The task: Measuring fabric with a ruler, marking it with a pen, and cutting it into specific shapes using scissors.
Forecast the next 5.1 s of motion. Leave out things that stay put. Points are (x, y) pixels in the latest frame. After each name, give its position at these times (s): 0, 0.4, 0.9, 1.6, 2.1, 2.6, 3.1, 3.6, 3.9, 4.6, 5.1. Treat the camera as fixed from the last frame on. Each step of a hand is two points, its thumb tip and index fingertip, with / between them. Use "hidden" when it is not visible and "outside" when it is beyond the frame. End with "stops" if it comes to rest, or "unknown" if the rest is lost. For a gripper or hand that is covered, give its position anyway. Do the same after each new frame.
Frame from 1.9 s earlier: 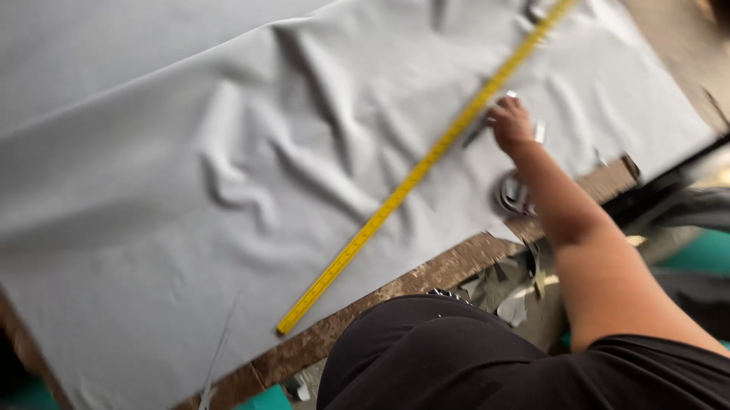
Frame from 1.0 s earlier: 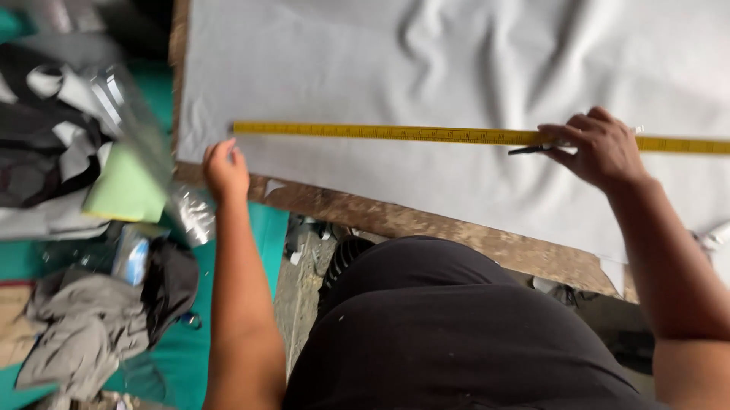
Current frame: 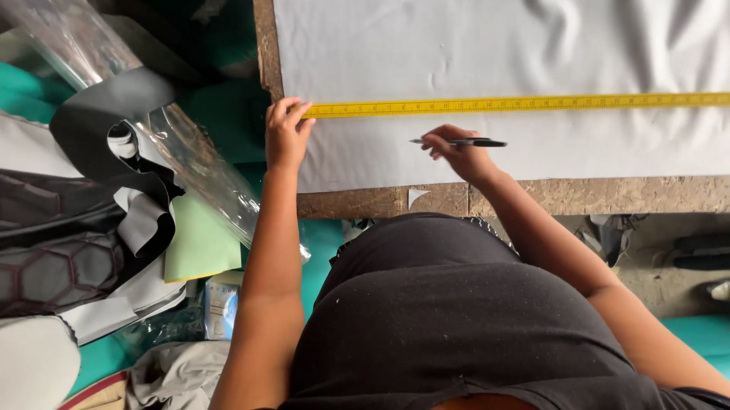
long yellow ruler: (559, 102) (550, 108) (552, 108) (576, 115) (560, 117) (566, 116) (569, 49) (566, 56) (565, 55) (516, 99) (500, 256)
ballpoint pen with black cap: (460, 141) (446, 130) (459, 131) (622, 131) (591, 133) (603, 132) (602, 63) (598, 68) (588, 56) (561, 109) (508, 306)
left hand: (315, 122)/(310, 106) (303, 119)/(291, 109) (298, 122)/(278, 111) (296, 126)/(275, 117) (297, 124)/(277, 114) (297, 122)/(281, 112) (287, 61)/(274, 49) (289, 63)/(272, 53) (290, 63)/(273, 52) (297, 19)/outside (516, 121)/(521, 84)
right hand: (429, 140)/(428, 140) (420, 136)/(418, 137) (445, 130)/(440, 122) (603, 111)/(599, 104) (556, 125)/(549, 122) (577, 114)/(587, 96) (579, 52)/(588, 36) (560, 62)/(555, 57) (556, 56)/(548, 53) (519, 106)/(541, 83) (501, 263)/(509, 277)

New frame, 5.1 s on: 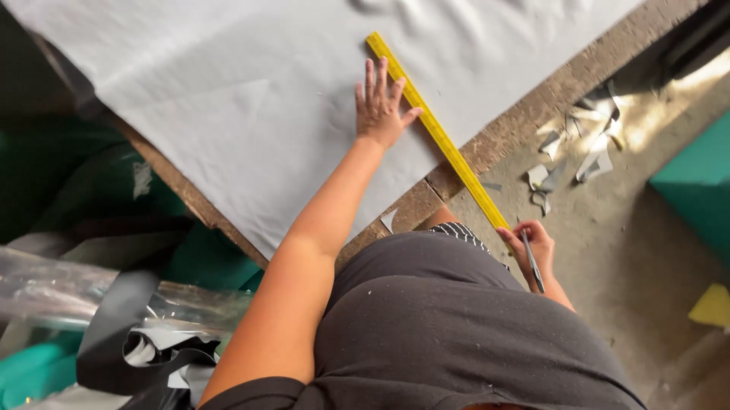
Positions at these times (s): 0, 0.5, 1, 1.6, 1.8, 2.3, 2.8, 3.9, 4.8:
long yellow ruler: (496, 219) (496, 209) (498, 211) (489, 192) (489, 190) (486, 185) (490, 198) (500, 186) (504, 194)
ballpoint pen with black cap: (532, 260) (529, 243) (533, 164) outside outside outside (382, 30) (502, 197) (516, 178)
left hand: (420, 108)/(401, 78) (424, 111)/(392, 66) (422, 117)/(392, 72) (427, 120)/(396, 74) (426, 119)/(395, 74) (427, 113)/(394, 68) (423, 116)/(391, 71) (432, 104)/(397, 56) (431, 103)/(395, 57)
right hand: (499, 227)/(515, 233) (494, 215)/(509, 220) (512, 138)/(525, 128) outside outside (362, 6)/(362, 7) (376, 15)/(372, 6) (486, 195)/(502, 185) (518, 174)/(518, 164)

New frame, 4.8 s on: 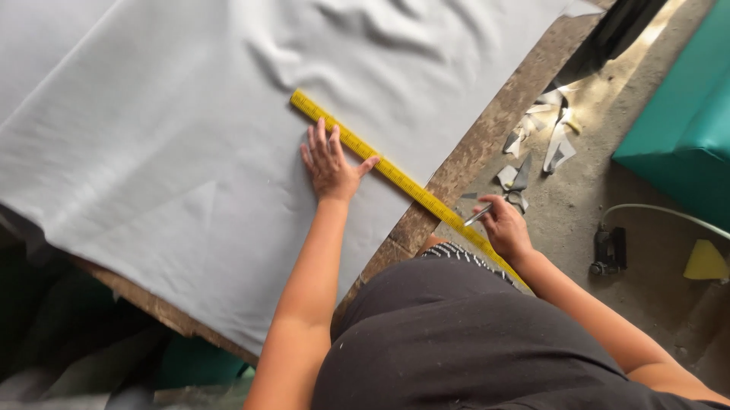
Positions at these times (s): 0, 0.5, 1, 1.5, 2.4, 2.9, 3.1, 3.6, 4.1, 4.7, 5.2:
long yellow ruler: (470, 233) (469, 229) (478, 241) (481, 260) (277, 162) (225, 173) (296, 119) (308, 118) (312, 114) outside (543, 101)
ballpoint pen with black cap: (479, 213) (353, 109) (372, 143) (527, 248) (367, 63) (352, 60) (256, 155) (237, 194) (338, 72) outside outside
left hand: (380, 160)/(335, 127) (378, 167)/(335, 132) (380, 170)/(336, 138) (343, 198)/(295, 179) (201, 264)/(158, 310) (209, 255)/(158, 304) (206, 252)/(159, 299) (203, 257)/(158, 301) (195, 256)/(155, 300) (417, 174)/(389, 159) (422, 165)/(393, 149)
right hand: (479, 210)/(478, 198) (336, 106)/(330, 102) (354, 139)/(358, 144) (503, 256)/(512, 236) (355, 82)/(346, 67) (327, 68)/(322, 57) (243, 160)/(226, 153) (224, 211)/(223, 207) (339, 83)/(332, 80) outside outside

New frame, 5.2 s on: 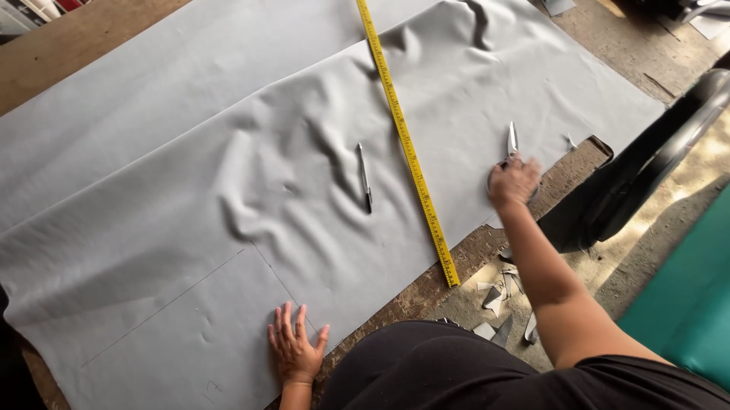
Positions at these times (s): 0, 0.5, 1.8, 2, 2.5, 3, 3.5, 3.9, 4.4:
scissors with maroon handles: (513, 159) (512, 178) (356, 376) (349, 374) (332, 325) (279, 284) (263, 279) (271, 255) (256, 244)
left hand: (327, 326)/(302, 305) (342, 346)/(320, 319) (328, 349)/(329, 345) (322, 351)/(323, 349) (307, 369)/(308, 368) (310, 375)/(313, 375) (307, 382)/(301, 380) (282, 261)/(266, 265) (281, 274)/(282, 278)
right hand: (495, 166)/(513, 153) (497, 192)/(521, 180) (330, 388)/(345, 388) (325, 384)/(341, 398) (311, 332)/(327, 332) (253, 296)/(283, 293) (238, 285)/(266, 293) (252, 265)/(281, 269) (253, 264)/(260, 254)

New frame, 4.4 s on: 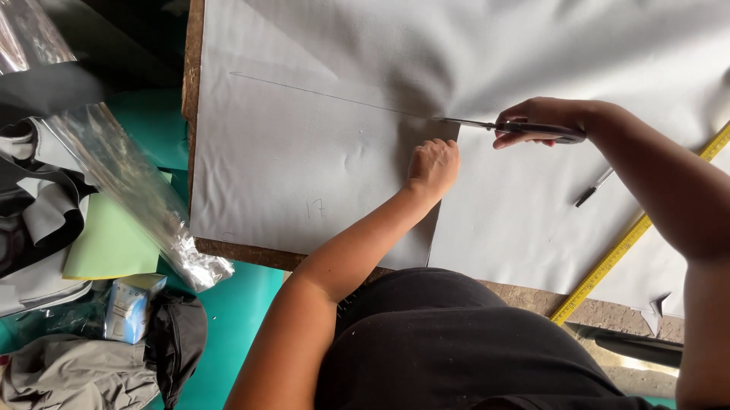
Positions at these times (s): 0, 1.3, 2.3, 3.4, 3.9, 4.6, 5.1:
scissors with maroon handles: (508, 128) (259, 110) (593, 183) (569, 210) stops
rectangular gray fabric piece: hidden (309, 191) (397, 194) (417, 205) (410, 203) stops
left hand: (449, 154)/(446, 157) (450, 216)/(454, 217) (209, 111)/(226, 97) (400, 195)/(410, 172) (392, 193)/(397, 166) stops
right hand: (496, 147)/(494, 137) (245, 128)/(276, 119) (574, 175)/(593, 182) (456, 209)/(463, 214) (458, 212)/(473, 211) (473, 190)/(474, 192) (470, 195)/(469, 195)

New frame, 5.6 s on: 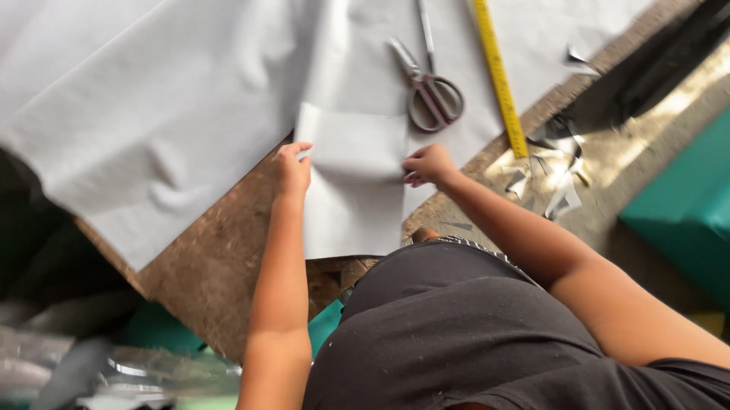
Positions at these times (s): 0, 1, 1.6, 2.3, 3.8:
scissors with maroon handles: (422, 83) (420, 83) (431, 148) (415, 167) (437, 186)
rectangular gray fabric piece: (354, 182) (353, 170) (348, 164) (339, 180) (349, 183)
left hand: (308, 160)/(310, 148) (384, 150)/(385, 142) (388, 153)/(390, 149) (397, 159)/(397, 157) (404, 189)/(404, 189)
right hand: (404, 164)/(405, 165) (420, 112)/(417, 104) (422, 141)/(415, 155) (402, 161)/(406, 180) (423, 194)/(433, 195)

